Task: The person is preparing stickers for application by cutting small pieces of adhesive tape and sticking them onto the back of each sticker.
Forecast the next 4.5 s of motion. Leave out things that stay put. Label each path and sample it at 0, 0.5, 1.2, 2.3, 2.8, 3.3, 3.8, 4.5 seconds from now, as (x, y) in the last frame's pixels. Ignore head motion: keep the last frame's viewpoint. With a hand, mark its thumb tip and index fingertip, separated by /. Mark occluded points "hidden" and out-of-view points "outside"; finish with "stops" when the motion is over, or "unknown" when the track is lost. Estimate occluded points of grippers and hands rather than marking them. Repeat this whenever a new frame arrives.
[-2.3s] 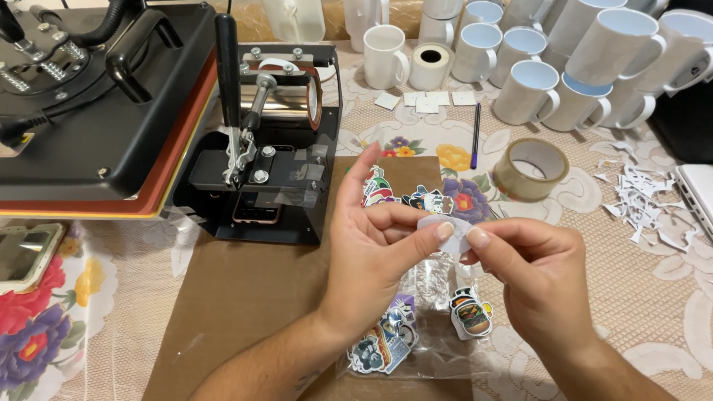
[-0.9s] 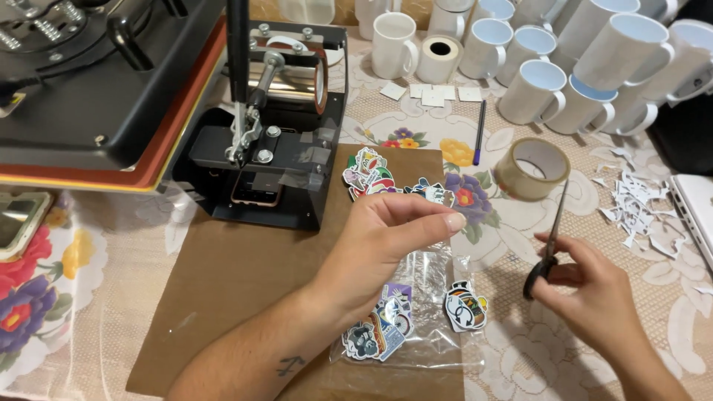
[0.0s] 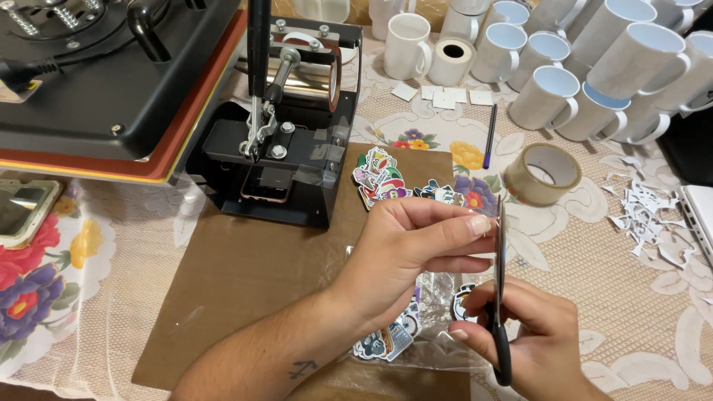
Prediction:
black-handled scissors: (500, 299) (522, 289) (505, 292) (517, 279) (534, 273) (545, 305) stops
small piece of clear tape: (494, 226) (492, 229) (471, 231) (476, 233) (491, 246) (485, 237) (496, 239) (503, 235)
left hand: (481, 228)/(486, 225) (482, 227)/(480, 232) (466, 234)/(474, 139) (464, 234)/(449, 120) (479, 249)/(463, 129) (473, 240)/(452, 123) (488, 248)/(443, 125) (492, 249)/(483, 236)
right hand: (449, 328)/(474, 318) (469, 306)/(493, 302) (484, 295)/(509, 282) (502, 307)/(520, 269) (522, 286)/(510, 247) (493, 247)/(493, 241) (508, 248)/(506, 239) (510, 244)/(501, 238)

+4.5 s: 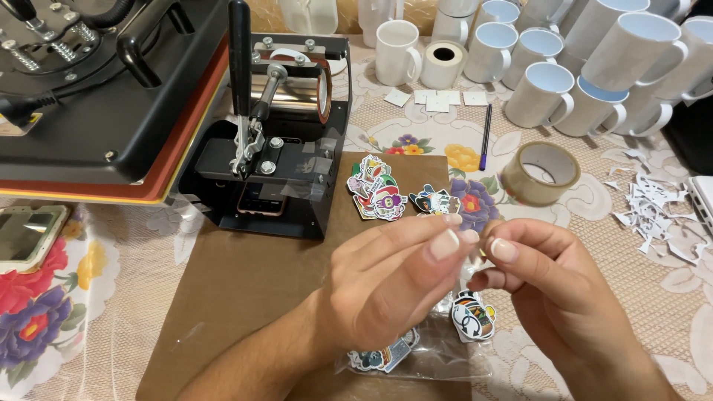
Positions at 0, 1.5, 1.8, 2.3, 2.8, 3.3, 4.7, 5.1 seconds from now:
sticker with orange-brown picture: hidden hidden hidden hidden hidden (435, 202) (466, 221) (470, 223)
small piece of clear tape: (482, 242) (481, 237) (476, 231) (466, 227) (454, 234) hidden hidden hidden
left hand: (466, 258)/(445, 248) (462, 244)/(402, 132) (454, 238)/(406, 132) (445, 238)/(457, 163) (439, 237)/(437, 138) (426, 216)/(383, 114) (447, 234)/(389, 136) (452, 241)/(374, 146)
right hand: (496, 249)/(488, 242) (528, 245)/(509, 241) (519, 238)/(515, 209) (486, 196)/(481, 169) (427, 245)/(424, 198) (450, 202)/(471, 159) (471, 237)/(476, 234) (465, 229)/(479, 232)

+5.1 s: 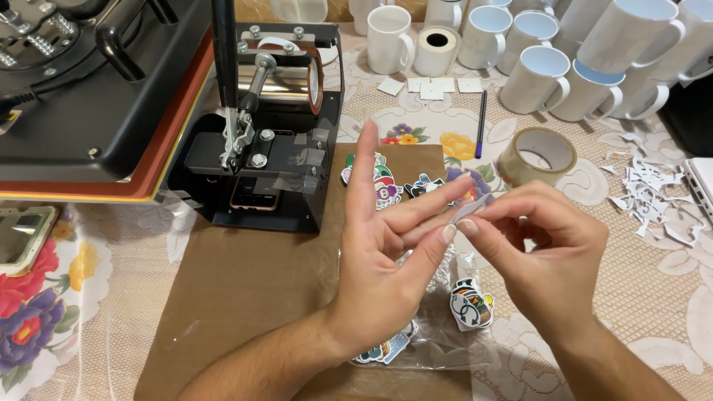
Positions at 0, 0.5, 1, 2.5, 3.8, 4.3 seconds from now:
sticker with orange-brown picture: (468, 211) (457, 206) (473, 211) (471, 312) stops
left hand: (450, 230)/(367, 133) (430, 213)/(362, 124) (445, 221)/(343, 111) (491, 296)/(499, 220) (476, 281)/(504, 246) (479, 274)/(478, 258)
right hand: (463, 217)/(477, 220) (489, 213)/(475, 206) (485, 224)/(489, 217) outside/(498, 356) (518, 243)/(522, 252) (522, 259)/(522, 264)

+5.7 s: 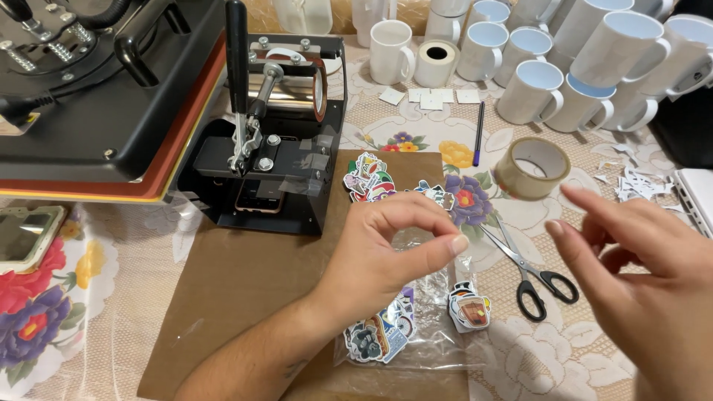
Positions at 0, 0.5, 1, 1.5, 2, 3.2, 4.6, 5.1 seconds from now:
black-handled scissors: (527, 268) (527, 268) (524, 263) (488, 311) (480, 294) (479, 285) (476, 281) (474, 279)
small piece of clear tape: (468, 245) (464, 235) (461, 225) (467, 220) (468, 225) (469, 228) (440, 236) (424, 219)
left hand: (463, 242)/(456, 246) (457, 235)/(453, 234) (451, 227)/(444, 227) (451, 225)/(460, 219) (454, 230)/(462, 224) (452, 231)/(462, 228) (437, 241)/(440, 164) (425, 219)/(415, 145)
right hand: (556, 224)/(566, 187) (529, 301)/(546, 272) (529, 291)/(539, 271) (462, 353)/(475, 308) (451, 322)/(463, 285) (450, 317)/(465, 281) (517, 272)/(502, 266) (515, 275)/(497, 265)

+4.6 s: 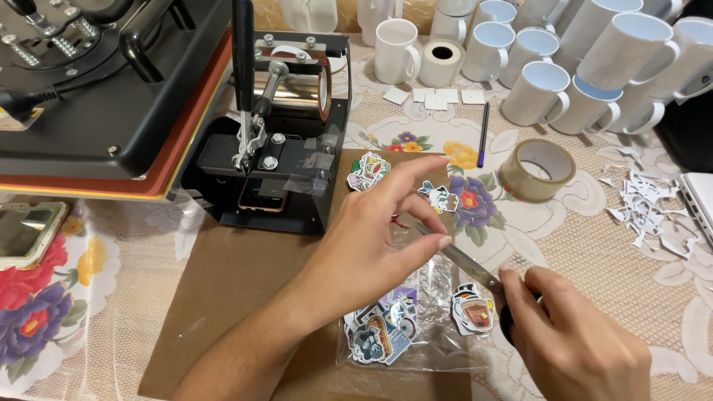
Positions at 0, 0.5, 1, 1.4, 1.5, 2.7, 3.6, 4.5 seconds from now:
black-handled scissors: (490, 284) (486, 281) (483, 283) (482, 277) (490, 265) (546, 278) stops
grey-and-white cartoon sticker: (443, 200) (443, 200) (443, 200) (443, 200) (443, 200) (442, 200) (459, 213) (449, 233)
small piece of clear tape: (448, 237) (432, 219) (438, 235) (447, 233) (449, 236) (431, 219) (463, 232) hidden
left hand: (445, 242)/(449, 164) (433, 220)/(425, 144) (435, 237)/(444, 151) (445, 234)/(447, 154) (446, 241)/(433, 144) (430, 221)/(397, 116) (459, 233)/(433, 136) (466, 244)/(420, 120)
right hand: (524, 274)/(509, 268) (522, 277)/(504, 267) (515, 277)/(500, 268) (495, 297)/(500, 267) (495, 297)/(507, 271) (448, 221)/(448, 191) (479, 223)/(477, 228) (474, 243)/(474, 244)

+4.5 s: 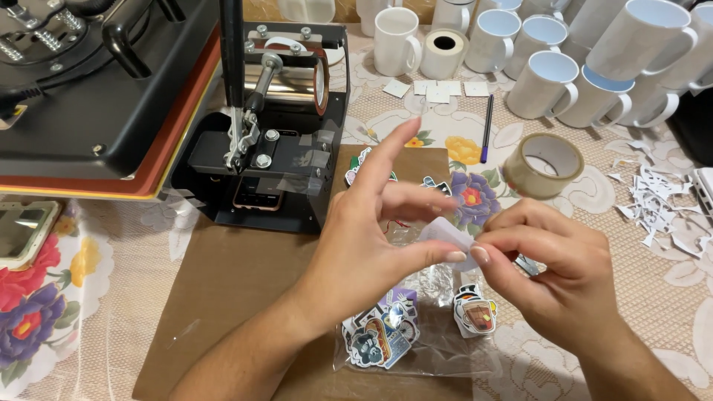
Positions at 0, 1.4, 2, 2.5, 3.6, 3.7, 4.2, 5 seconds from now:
grey-and-white cartoon sticker: (448, 242) hidden (479, 313) stops
notched white-backed sticker: hidden (447, 191) (447, 191) (447, 191) (422, 181) (425, 167) (469, 221) (475, 228)
small piece of clear tape: hidden hidden (495, 253) (482, 247) (522, 220) (516, 215) hidden hidden
left hand: (465, 253)/(416, 119) (438, 220)/(444, 166) (431, 260)/(478, 250) (435, 248)/(475, 247) (417, 179)/(427, 175) (420, 174)/(419, 168) (449, 223)/(469, 203) (461, 232)/(480, 213)
right hand: (474, 250)/(475, 251) (502, 290)/(507, 283) (513, 266)/(520, 249) (491, 240)/(499, 247) (543, 211)/(553, 230) (537, 208)/(537, 219) (485, 241)/(489, 241) (477, 242)/(494, 249)

